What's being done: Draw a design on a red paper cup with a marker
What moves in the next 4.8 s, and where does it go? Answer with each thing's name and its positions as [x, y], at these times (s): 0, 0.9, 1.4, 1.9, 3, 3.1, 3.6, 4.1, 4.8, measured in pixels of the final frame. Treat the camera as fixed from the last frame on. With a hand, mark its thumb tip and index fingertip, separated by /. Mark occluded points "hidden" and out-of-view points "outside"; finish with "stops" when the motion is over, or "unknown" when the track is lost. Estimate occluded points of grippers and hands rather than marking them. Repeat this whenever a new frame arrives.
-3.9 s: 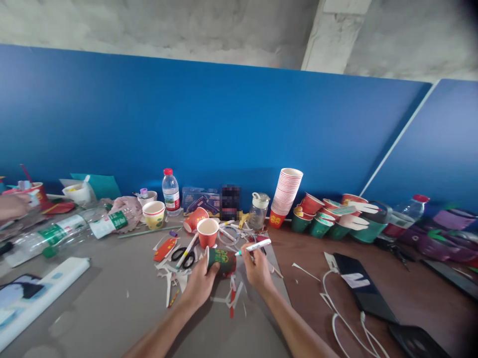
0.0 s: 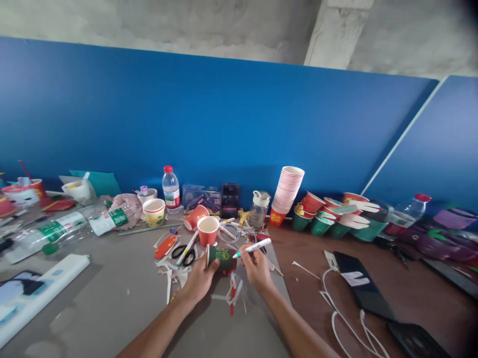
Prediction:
red paper cup with green coloring: [223, 260] [218, 254] [215, 250] [217, 261] [217, 263] stops
white marker with green tip: [252, 249] [246, 257] [242, 263] [257, 248] [250, 258] [243, 262] [248, 255] [244, 261] [240, 266]

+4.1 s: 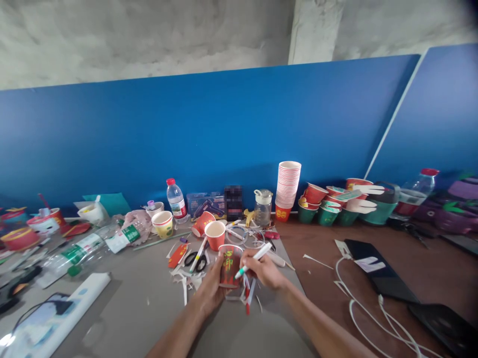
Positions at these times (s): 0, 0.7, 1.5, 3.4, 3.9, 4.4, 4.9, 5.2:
white marker with green tip: [253, 261] [250, 265] [256, 255] [260, 251] [251, 262] [253, 264] [255, 264] [249, 268]
right hand: [243, 257]/[243, 266] [241, 261]/[240, 269] [242, 255]/[242, 262] [248, 245]/[247, 254] [239, 256]/[233, 258] [242, 255]/[236, 258] [244, 254]/[239, 256] [238, 260]/[231, 261]

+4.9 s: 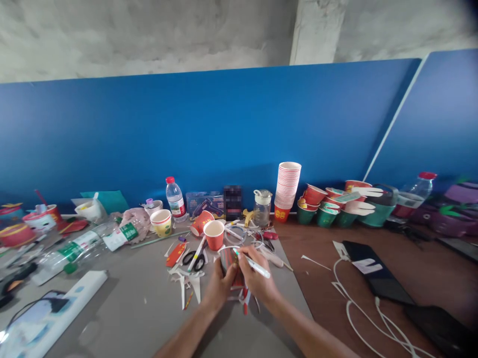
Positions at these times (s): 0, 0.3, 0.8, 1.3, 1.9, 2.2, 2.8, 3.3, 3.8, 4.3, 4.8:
white marker with green tip: [253, 265] [248, 268] [255, 260] [267, 255] [256, 262] [256, 258] [254, 258] [247, 267] [249, 267] [250, 261] [248, 258]
left hand: [235, 264]/[231, 258] [238, 267]/[234, 259] [232, 258]/[232, 256] [230, 258]/[229, 252] [228, 256]/[231, 255] [220, 252]/[231, 256] [226, 253]/[232, 257] [230, 255]/[232, 260] [231, 255]/[233, 258] [230, 256]/[233, 259] [228, 254]/[234, 262]
right hand: [242, 254]/[237, 256] [236, 260]/[230, 261] [245, 252]/[239, 253] [256, 247]/[252, 247] [244, 257]/[239, 260] [243, 255]/[242, 263] [240, 259]/[240, 267] [238, 266]/[237, 273] [237, 265]/[238, 272] [238, 264]/[238, 271] [239, 257]/[233, 261]

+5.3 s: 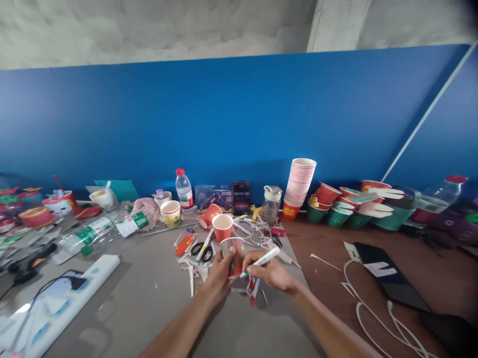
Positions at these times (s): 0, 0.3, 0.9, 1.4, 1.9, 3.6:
white marker with green tip: [260, 263] [258, 263] [261, 260] [264, 253] [258, 261] [268, 246]
right hand: [247, 267]/[245, 271] [245, 266]/[244, 270] [245, 262]/[245, 268] [246, 259]/[246, 264] [245, 265]/[246, 270] [253, 247]/[250, 251]

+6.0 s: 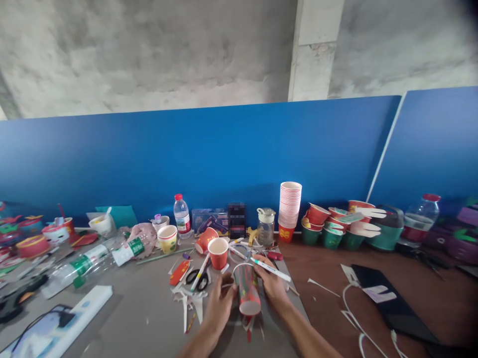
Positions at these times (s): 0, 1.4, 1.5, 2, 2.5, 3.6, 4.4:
red paper cup with green coloring: [247, 289] [245, 288] [248, 287] [246, 304] [241, 299] [241, 303] [240, 306]
white marker with green tip: [271, 270] [272, 270] [273, 268] [263, 272] [267, 278] [263, 277] [259, 278]
left hand: [237, 283]/[233, 275] outside [232, 296]/[239, 298] [231, 279]/[237, 285] [228, 279]/[228, 295] stops
right hand: [254, 263]/[253, 259] [255, 267]/[255, 260] [256, 265]/[256, 258] [246, 274]/[246, 267] [255, 272]/[251, 275] [253, 273]/[254, 286] [248, 271]/[250, 284]

